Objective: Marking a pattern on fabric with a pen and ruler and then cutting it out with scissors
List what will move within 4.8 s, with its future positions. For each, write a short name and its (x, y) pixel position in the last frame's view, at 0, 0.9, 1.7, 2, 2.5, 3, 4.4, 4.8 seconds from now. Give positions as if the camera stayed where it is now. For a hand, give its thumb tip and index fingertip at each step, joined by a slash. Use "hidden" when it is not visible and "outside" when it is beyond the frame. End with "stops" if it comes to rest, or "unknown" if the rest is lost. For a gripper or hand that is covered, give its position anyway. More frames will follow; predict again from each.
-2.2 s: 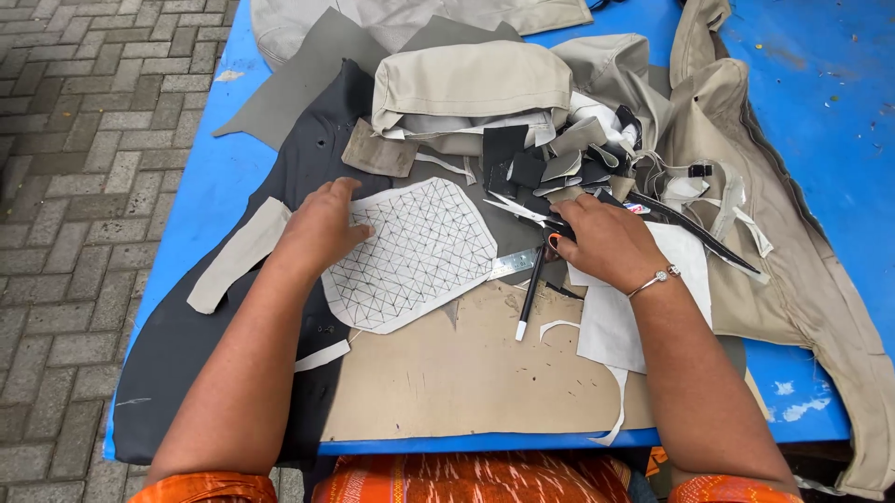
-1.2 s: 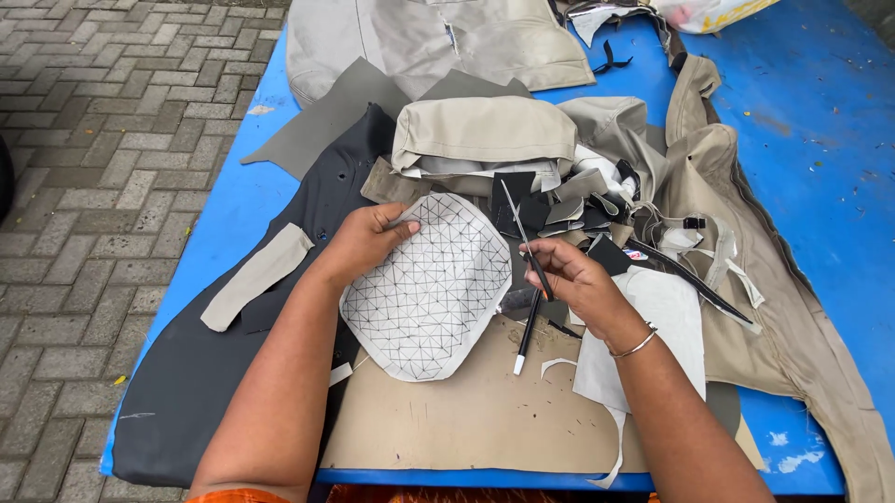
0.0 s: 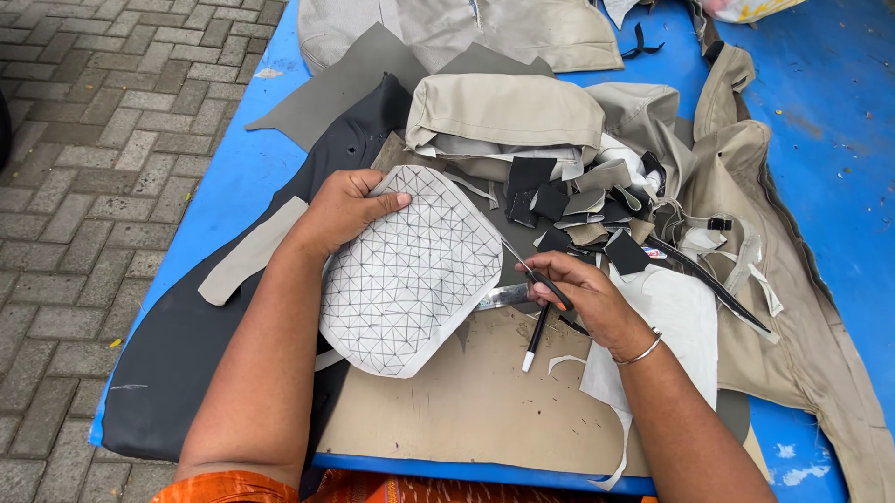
white fabric piece with triangle grid pattern: (413, 271) (411, 271) (412, 269) (411, 275) (415, 277) (431, 272) (419, 294) (420, 298)
left hand: (417, 199)/(410, 202) (417, 196)/(413, 192) (414, 195)/(408, 193) (422, 204)/(412, 203) (427, 202)/(421, 199) (444, 188)/(444, 190) (442, 220)/(437, 212) (445, 225)/(440, 218)
right hand: (536, 285)/(520, 263) (531, 289)/(518, 266) (528, 291)/(519, 262) (528, 293)/(517, 264) (538, 289)/(526, 262) (553, 284)/(540, 258) (524, 303)/(518, 275) (526, 304)/(520, 275)

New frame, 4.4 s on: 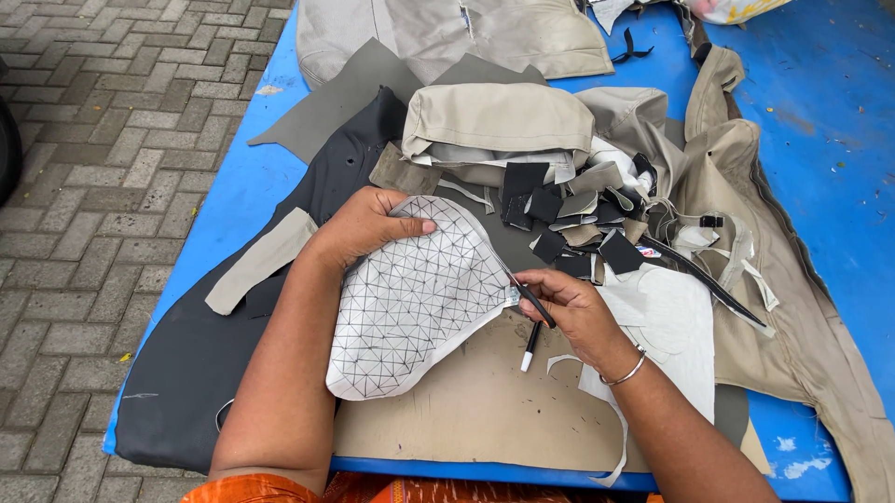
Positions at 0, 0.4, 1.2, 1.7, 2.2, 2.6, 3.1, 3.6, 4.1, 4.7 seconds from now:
white fabric piece with triangle grid pattern: (418, 298) (419, 301) (423, 305) (425, 310) (427, 318) (428, 324) (437, 329) (486, 253) (491, 230) (479, 240)
scissors with black and orange handles: (515, 284) (515, 283) (517, 285) (516, 284) (517, 283) (517, 283) (535, 259) (582, 239) (557, 242) (570, 239)
left hand: (439, 226)/(433, 218) (442, 230)/(436, 223) (455, 229)/(446, 237) (455, 237)/(449, 243) (461, 248)/(457, 252) (467, 254)/(461, 259) (479, 262)/(476, 263) (469, 255)/(496, 226) (470, 220)/(472, 202) (458, 230)/(453, 192)
right hand: (522, 304)/(515, 277) (523, 305)/(517, 277) (524, 305)/(517, 279) (524, 305)/(518, 279) (525, 304)/(519, 278) (523, 303)/(519, 278) (526, 287)/(524, 251) (567, 250)/(572, 242) (531, 265)/(550, 242) (554, 256)/(559, 232)

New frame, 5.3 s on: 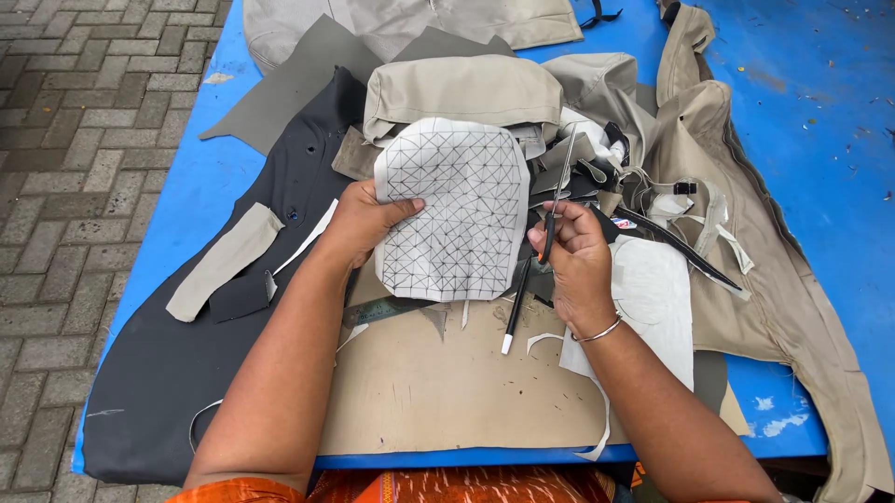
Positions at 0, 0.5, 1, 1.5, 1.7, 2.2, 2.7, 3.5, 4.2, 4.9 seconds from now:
white fabric piece with triangle grid pattern: (453, 210) (425, 171) (398, 142) (402, 141) (402, 141) (402, 140) (403, 143) (430, 171) (432, 177) (433, 183)
scissors with black and orange handles: (554, 207) (537, 223) (513, 249) (515, 247) (515, 246) (515, 246) (515, 247) (514, 243) stops
left hand: (427, 206)/(420, 186) (384, 163)/(375, 151) (349, 141)/(339, 128) (351, 141)/(342, 126) (352, 141)/(343, 125) (352, 140)/(342, 125) (356, 141)/(343, 127) (387, 160)/(378, 149) (397, 166)/(382, 155) (405, 174)/(387, 158)
right hand: (527, 232)/(548, 204) (537, 233)/(527, 219) (520, 266)/(503, 247) (521, 262)/(505, 243) (521, 261)/(506, 241) (514, 263)/(506, 241) (515, 266)/(509, 242) (511, 257)/(507, 242) stops

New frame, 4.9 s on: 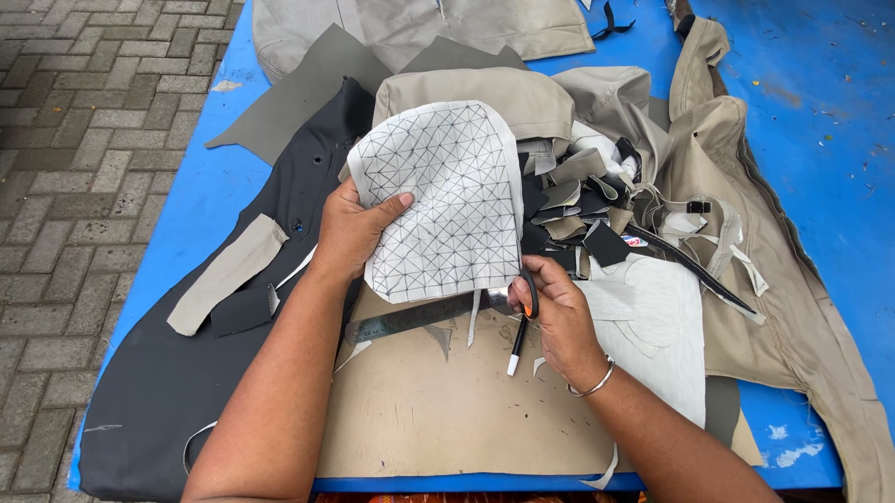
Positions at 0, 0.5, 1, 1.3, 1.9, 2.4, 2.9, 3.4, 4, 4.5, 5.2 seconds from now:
white fabric piece with triangle grid pattern: (441, 201) (444, 205) (446, 208) (452, 214) (448, 211) (446, 216) (446, 217) (450, 226) (455, 230) (457, 237) (460, 243)
scissors with black and orange handles: (523, 260) (525, 257) (526, 256) (530, 255) (530, 258) (528, 258) (531, 260) (530, 259) (536, 259) stops
left hand: (411, 192)/(393, 175) (418, 195)/(400, 178) (419, 198)/(402, 179) (427, 205)/(409, 187) (428, 215)/(413, 185) (424, 218)/(416, 187) (423, 223)/(416, 187) (429, 232)/(422, 192) (433, 234)/(427, 196) (432, 239)/(427, 203) (435, 248)/(434, 211)

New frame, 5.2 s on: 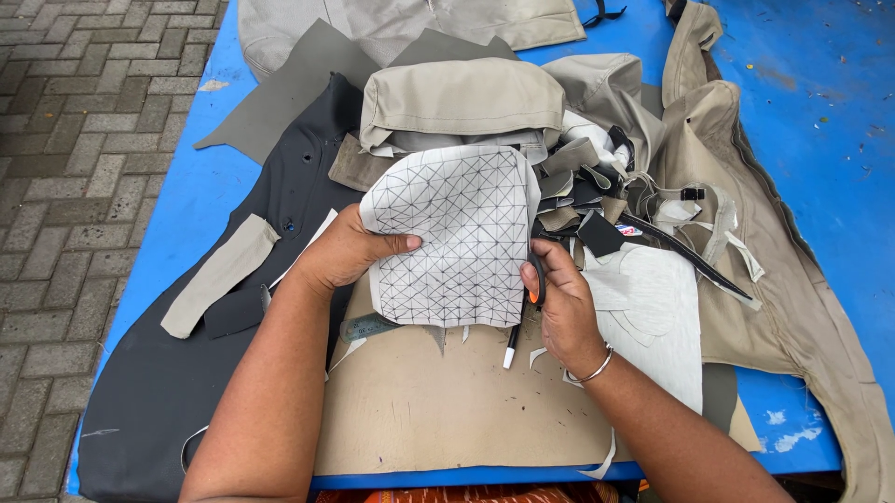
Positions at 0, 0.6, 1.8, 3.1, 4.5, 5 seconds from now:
white fabric piece with triangle grid pattern: (450, 238) (452, 243) (410, 282) (391, 283) (389, 281) (394, 292)
scissors with black and orange handles: (533, 250) (535, 250) (522, 249) (508, 282) stops
left hand: (426, 243)/(424, 205) (428, 256)/(431, 217) (404, 218)/(409, 202) (382, 199)/(378, 189) (378, 199)/(376, 190) (391, 210)/(388, 200)
right hand: (522, 260)/(520, 241) (521, 258)/(523, 241) (521, 264)/(511, 248) (514, 299)/(498, 278) (508, 300)/(496, 274) (504, 300)/(493, 274)

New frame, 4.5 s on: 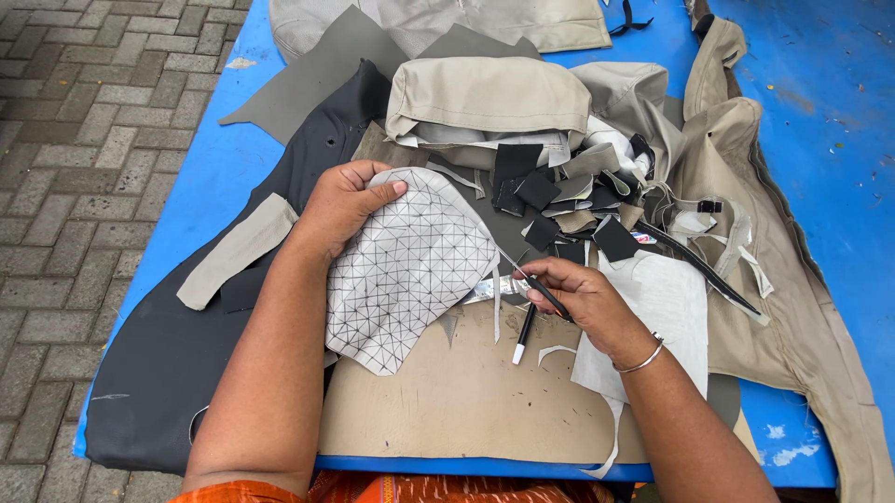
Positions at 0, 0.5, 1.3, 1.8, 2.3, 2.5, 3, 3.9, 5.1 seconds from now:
white fabric piece with triangle grid pattern: (408, 268) (413, 279) (420, 289) (424, 296) (425, 303) (426, 306) (429, 313) (433, 318) (437, 330)
left hand: (404, 186)/(402, 177) (417, 197)/(415, 188) (430, 209)/(429, 197) (439, 216)/(441, 204) (446, 227)/(448, 216) (447, 227)/(450, 213) (456, 237)/(459, 225) (465, 242)/(466, 231) (483, 267)/(487, 247)

